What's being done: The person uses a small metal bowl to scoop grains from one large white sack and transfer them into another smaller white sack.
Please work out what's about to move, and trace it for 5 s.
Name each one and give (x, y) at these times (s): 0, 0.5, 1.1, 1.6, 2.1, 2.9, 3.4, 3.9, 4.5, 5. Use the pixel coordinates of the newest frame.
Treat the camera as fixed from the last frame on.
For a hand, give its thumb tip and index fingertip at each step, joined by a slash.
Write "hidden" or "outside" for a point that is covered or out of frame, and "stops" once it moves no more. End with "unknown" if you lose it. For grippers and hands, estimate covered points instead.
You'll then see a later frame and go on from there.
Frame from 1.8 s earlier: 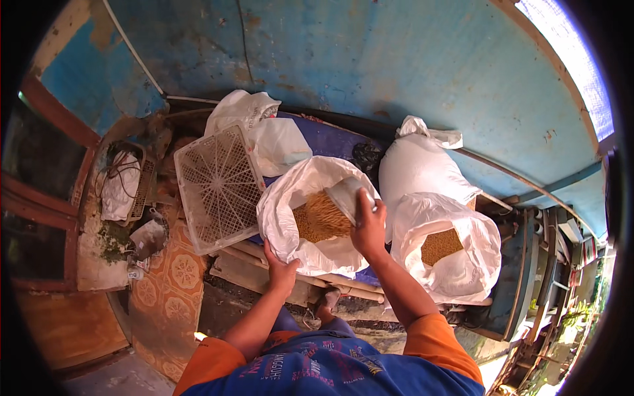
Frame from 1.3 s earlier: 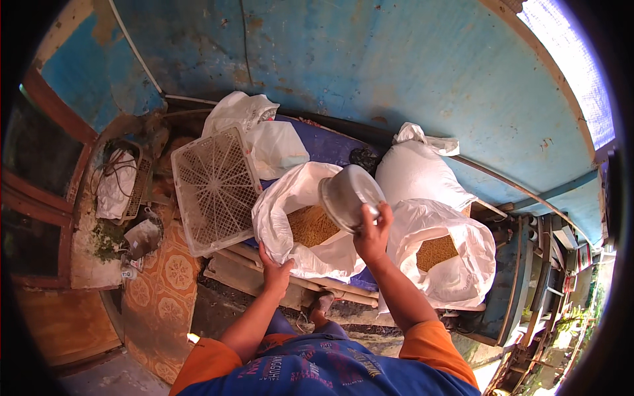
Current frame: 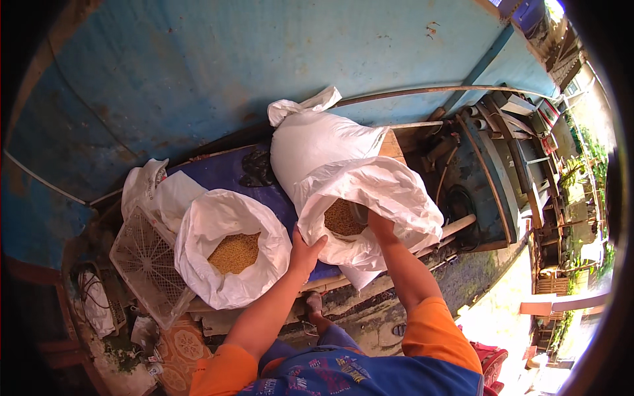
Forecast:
small metal bowl: (349, 219) (344, 222) (341, 221) (350, 224) (361, 263) (233, 226) (276, 224) (364, 237) (370, 225) (346, 229)
left hand: (328, 237)/(309, 222) (324, 240)/(319, 225) (325, 240)/(320, 223) (328, 242)/(318, 227) (264, 290)/(240, 270) (239, 285)/(214, 276) (232, 286)/(216, 281) (228, 283)/(203, 280) (330, 239)/(306, 221) (315, 239)/(309, 226)
right hand: (373, 201)/(382, 190) (365, 204)/(375, 190) (352, 219)/(354, 208) (367, 222)/(357, 215) (377, 280)/(371, 261) (258, 235)/(229, 225) (295, 244)/(318, 207) (375, 255)/(387, 234) (382, 231)/(376, 229) (367, 207)/(374, 191)

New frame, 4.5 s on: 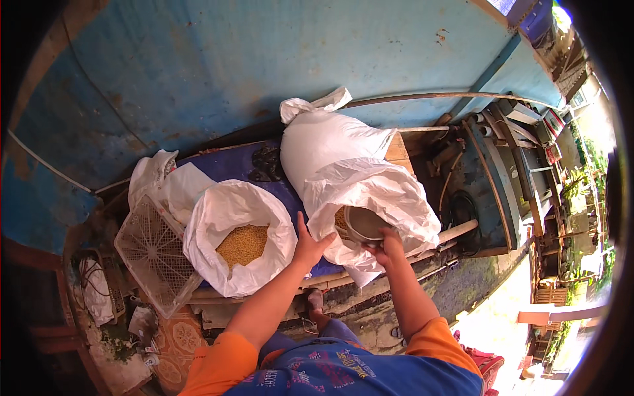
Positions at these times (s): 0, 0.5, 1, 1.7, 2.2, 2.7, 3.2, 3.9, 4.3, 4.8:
small metal bowl: (369, 222) (345, 226) (337, 224) (348, 227) (362, 257) (270, 241) (239, 226) (350, 250) (383, 229) (364, 215)
left hand: (330, 233)/(307, 217) (315, 234)/(310, 221) (319, 235)/(315, 221) (317, 235)/(308, 223) (317, 248)/(299, 234) (239, 290)/(223, 280) (243, 281)/(234, 272) (298, 267)/(270, 244) (330, 224)/(316, 211) (335, 221)/(332, 213)
right hand: (380, 228)/(374, 226) (366, 205)/(373, 190) (347, 217)/(357, 200) (368, 216)/(356, 212) (376, 276)/(366, 265) (289, 254)/(295, 219) (259, 234)/(233, 223) (363, 265)/(352, 258) (396, 235)/(400, 227) (382, 200)/(388, 195)

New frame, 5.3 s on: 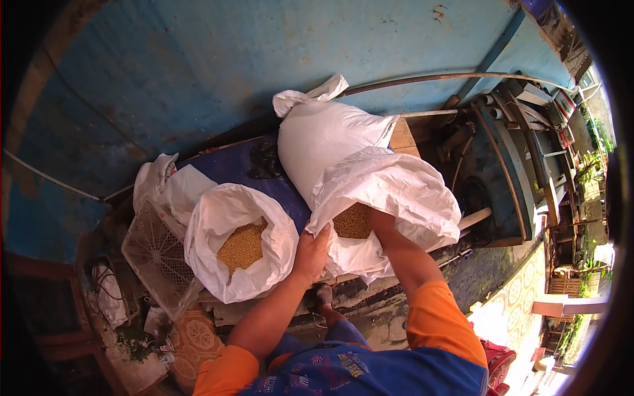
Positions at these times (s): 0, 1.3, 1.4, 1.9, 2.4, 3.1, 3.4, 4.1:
small metal bowl: (354, 222) (374, 233) (379, 240) (349, 262) (254, 240) (239, 223) (276, 245) (372, 220)
left hand: (327, 224)/(329, 215) (315, 221)/(314, 216) (315, 219)/(314, 214) (290, 247)/(275, 227) (241, 283)/(237, 276) (234, 272)/(237, 266) (228, 277)/(232, 272) (332, 230)/(307, 216)
right hand: (365, 205)/(375, 184) (393, 234)/(386, 222) (395, 245)/(389, 232) (366, 286)/(357, 263) (274, 251)/(279, 215) (269, 238)/(244, 223) (297, 264)/(307, 224) (390, 219)/(387, 215)

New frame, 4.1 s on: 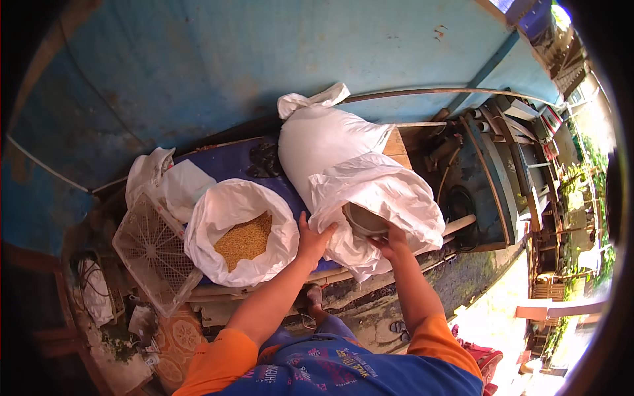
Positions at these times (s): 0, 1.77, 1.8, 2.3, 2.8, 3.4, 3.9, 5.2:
small metal bowl: (369, 220) (346, 224) (347, 223) (383, 248) (287, 261) (249, 220) (277, 217) (348, 228)
left hand: (335, 226)/(309, 214) (329, 232)/(326, 223) (326, 230)/(323, 220) (318, 218)/(308, 209) (247, 287)/(233, 277) (244, 280)/(241, 273) (241, 287)/(226, 278) (334, 235)/(333, 225)
right hand: (385, 219)/(381, 216) (362, 224)/(354, 214) (364, 223)/(356, 214) (401, 265)/(390, 248) (310, 276)/(301, 256) (270, 230)/(250, 211) (291, 243)/(308, 206) (372, 202)/(381, 193)

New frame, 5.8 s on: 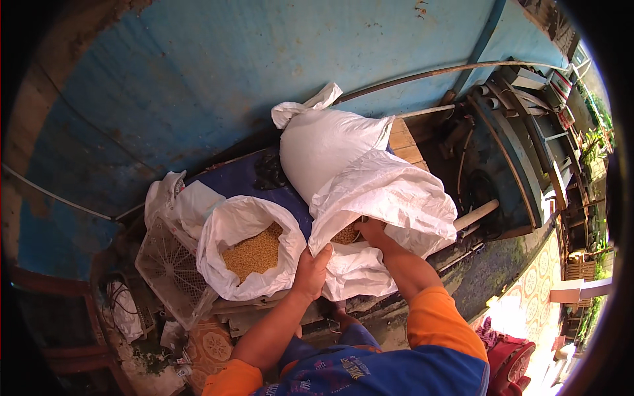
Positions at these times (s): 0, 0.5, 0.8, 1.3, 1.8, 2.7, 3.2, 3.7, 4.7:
small metal bowl: (347, 233) (354, 234) (369, 227) (361, 264) (267, 261) (252, 232) (390, 242) (365, 231) (348, 239)
left hand: (331, 245)/(330, 231) (326, 246)/(324, 234) (312, 233)/(312, 223) (309, 229)/(302, 219) (255, 294)/(242, 286) (261, 292)/(255, 282) (312, 259)/(286, 235) (324, 248)/(328, 235) (331, 250)/(332, 234)
right hand: (358, 223)/(361, 210) (367, 217)/(357, 217) (389, 220)/(379, 214) (382, 285)/(374, 260) (286, 273)/(285, 243) (278, 254)/(270, 230) (401, 261)/(391, 251) (391, 199)/(402, 185) (354, 219)/(358, 210)

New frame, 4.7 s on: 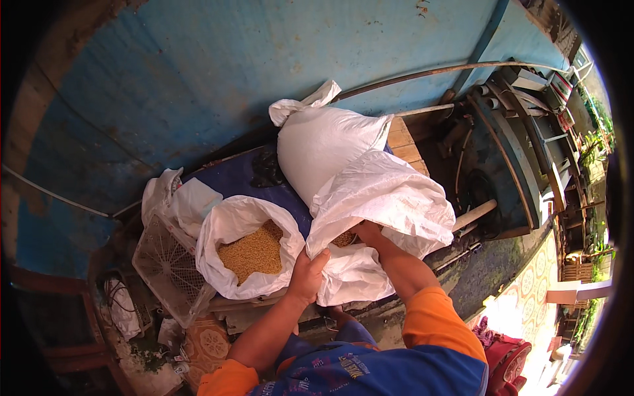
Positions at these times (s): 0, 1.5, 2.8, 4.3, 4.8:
small metal bowl: (344, 238) (327, 266) (258, 234) (348, 230) (342, 231)
left hand: (326, 250)/(328, 234) (289, 245)/(275, 231) (258, 291)/(252, 282) (330, 263)/(317, 235) (330, 263)/(318, 236)
right hand: (350, 218)/(354, 208) (351, 286)/(341, 265) (279, 259)/(283, 228) (367, 209)/(373, 199) (353, 218)/(352, 213)

